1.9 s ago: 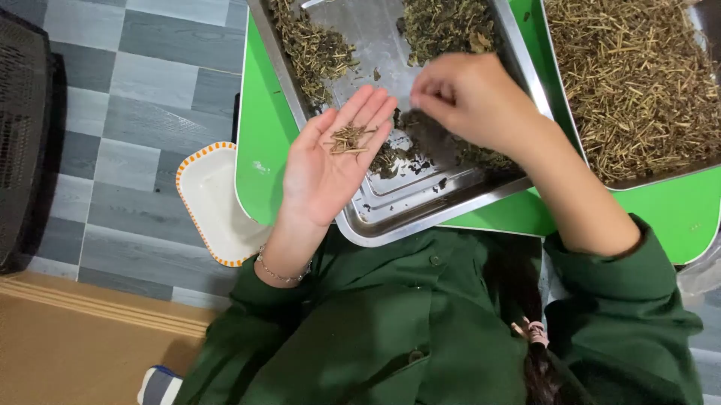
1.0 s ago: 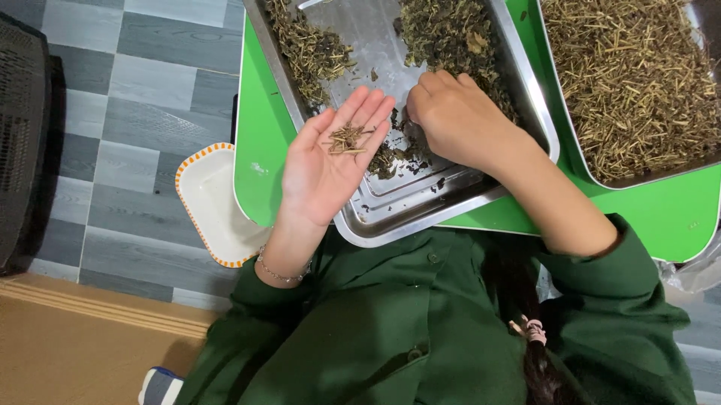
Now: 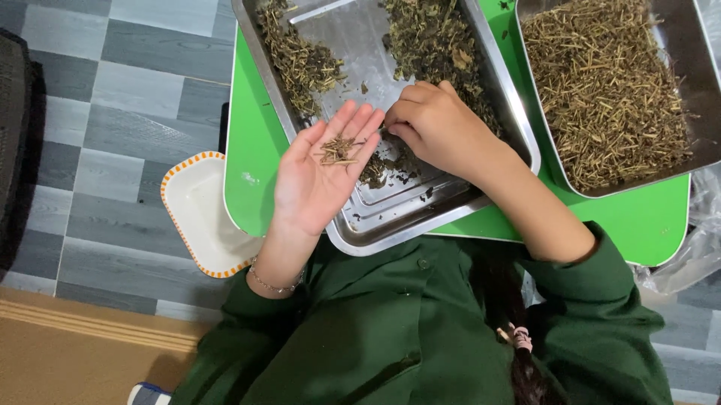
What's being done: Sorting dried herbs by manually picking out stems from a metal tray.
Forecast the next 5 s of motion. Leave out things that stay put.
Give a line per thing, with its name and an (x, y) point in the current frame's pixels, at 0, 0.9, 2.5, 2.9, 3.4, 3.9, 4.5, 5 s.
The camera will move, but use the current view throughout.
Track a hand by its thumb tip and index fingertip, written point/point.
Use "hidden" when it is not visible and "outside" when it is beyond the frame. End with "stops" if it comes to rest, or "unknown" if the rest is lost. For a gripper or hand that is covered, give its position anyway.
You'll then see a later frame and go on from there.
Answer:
small bunch of dried herb stems: (339, 151) (357, 157) hidden hidden hidden hidden hidden hidden
left hand: (323, 124)/(353, 103) (341, 131)/(375, 113) (609, 113)/(662, 48) (401, 168)/(400, 163) (399, 161)/(401, 160) (403, 174)/(405, 164) (407, 153)/(399, 150) (405, 161)/(403, 155)
right hand: (391, 128)/(394, 126) (365, 139)/(362, 142) (486, 217)/(485, 205) (481, 208)/(483, 198) (480, 207)/(481, 202) (435, 168)/(438, 172) (432, 163)/(438, 164) (452, 157)/(449, 155)

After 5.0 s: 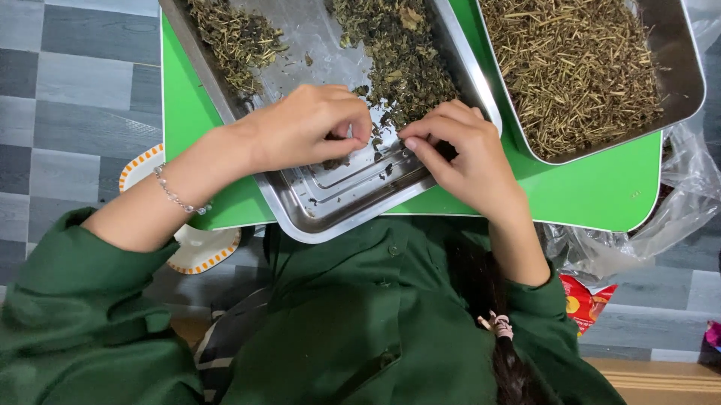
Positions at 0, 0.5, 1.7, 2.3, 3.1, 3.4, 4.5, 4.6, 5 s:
left hand: (358, 146)/(354, 140) (417, 125)/(410, 138) (378, 127)/(368, 127) (366, 126)/(362, 124) (318, 152)/(322, 144) (322, 169)/(316, 156) (314, 136)/(312, 135) (315, 139)/(317, 130) (332, 150)/(339, 141)
right hand: (408, 139)/(403, 137) (424, 136)/(420, 145) (413, 145)/(409, 132) (508, 105)/(506, 112) (371, 172)/(368, 159) (361, 162)/(361, 160) (366, 137)/(363, 136) (368, 144)/(366, 141) (373, 153)/(375, 142)

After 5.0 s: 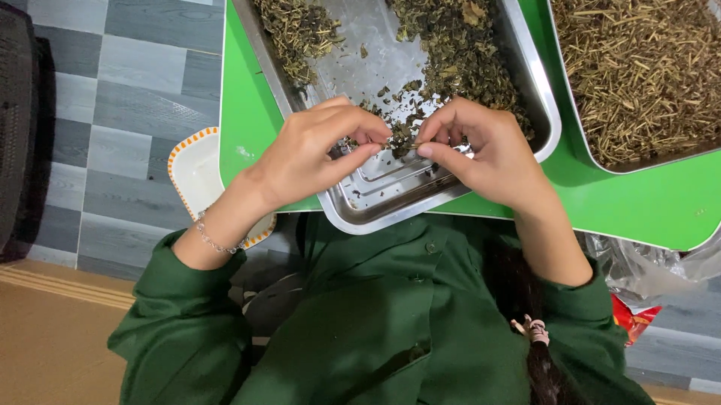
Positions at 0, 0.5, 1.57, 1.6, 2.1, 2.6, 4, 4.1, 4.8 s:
left hand: (378, 144)/(387, 136) (404, 160)/(402, 150) (356, 132)/(357, 106) (356, 136)/(359, 109) (354, 128)/(351, 131) (357, 122)/(358, 126) (366, 107)/(378, 95) (372, 107)/(385, 99) (385, 116)/(393, 106)
right hand: (419, 150)/(423, 139) (416, 154)/(404, 151) (564, 68)/(578, 72) (529, 74)/(547, 78) (412, 142)/(414, 140) (411, 126)/(410, 121) (414, 107)/(409, 100) (404, 112)/(395, 99) (440, 75)/(438, 75)

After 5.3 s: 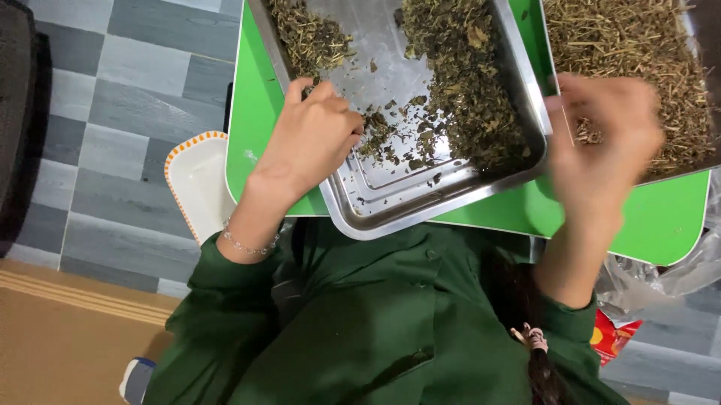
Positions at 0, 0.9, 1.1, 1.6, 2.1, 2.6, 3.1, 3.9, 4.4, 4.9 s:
left hand: (351, 132)/(347, 142) (369, 152)/(371, 155) (375, 151)/(371, 150) (386, 132)/(383, 129) (401, 150)/(392, 135) (385, 125)/(365, 123) (359, 137)/(353, 142) (365, 132)/(367, 125) (377, 116)/(377, 117) (390, 130)/(385, 127)
right hand: (553, 94)/(559, 81) (402, 153)/(400, 153) (407, 151)/(403, 150) (411, 153)/(412, 153) (400, 136)/(394, 132) (602, 87)/(588, 91) (468, 114)/(476, 100) (395, 124)/(396, 120) (398, 124)/(392, 127) (389, 129)/(380, 133)

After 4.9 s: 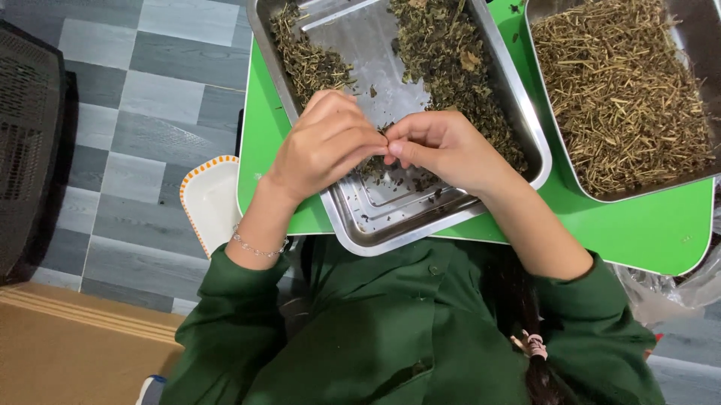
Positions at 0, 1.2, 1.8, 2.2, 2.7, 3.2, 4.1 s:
left hand: (390, 148)/(386, 146) (369, 163)/(362, 160) (367, 152)/(358, 152) (369, 151)/(359, 147) (362, 165)/(355, 160) (366, 157)/(352, 159) (374, 151)/(364, 150)
right hand: (390, 147)/(381, 151) (405, 166)/(393, 162) (399, 150)/(392, 148) (399, 148)/(406, 150) (414, 129)/(404, 130) (398, 151)/(401, 153) (398, 151)/(402, 148)

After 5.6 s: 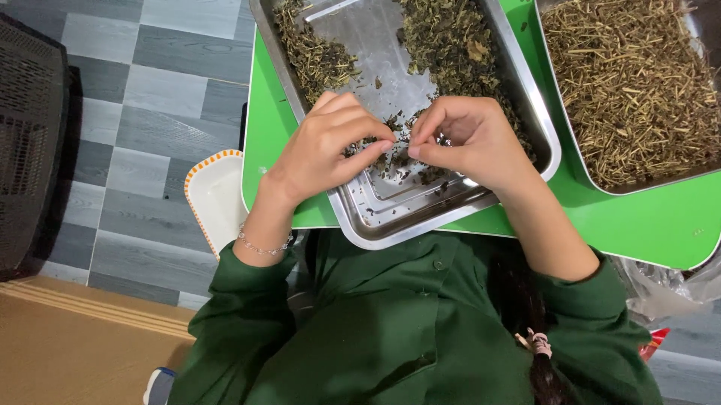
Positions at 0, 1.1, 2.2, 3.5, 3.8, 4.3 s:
left hand: (391, 141)/(391, 141) (378, 135)/(378, 134) (363, 154)/(357, 153) (386, 139)/(375, 135) (350, 148)/(343, 127) (334, 133)/(340, 142)
right hand: (412, 154)/(415, 145) (667, 95)/(672, 61) (425, 146)/(418, 142) (396, 135)/(393, 137) (596, 78)/(586, 80) (646, 101)/(635, 87)

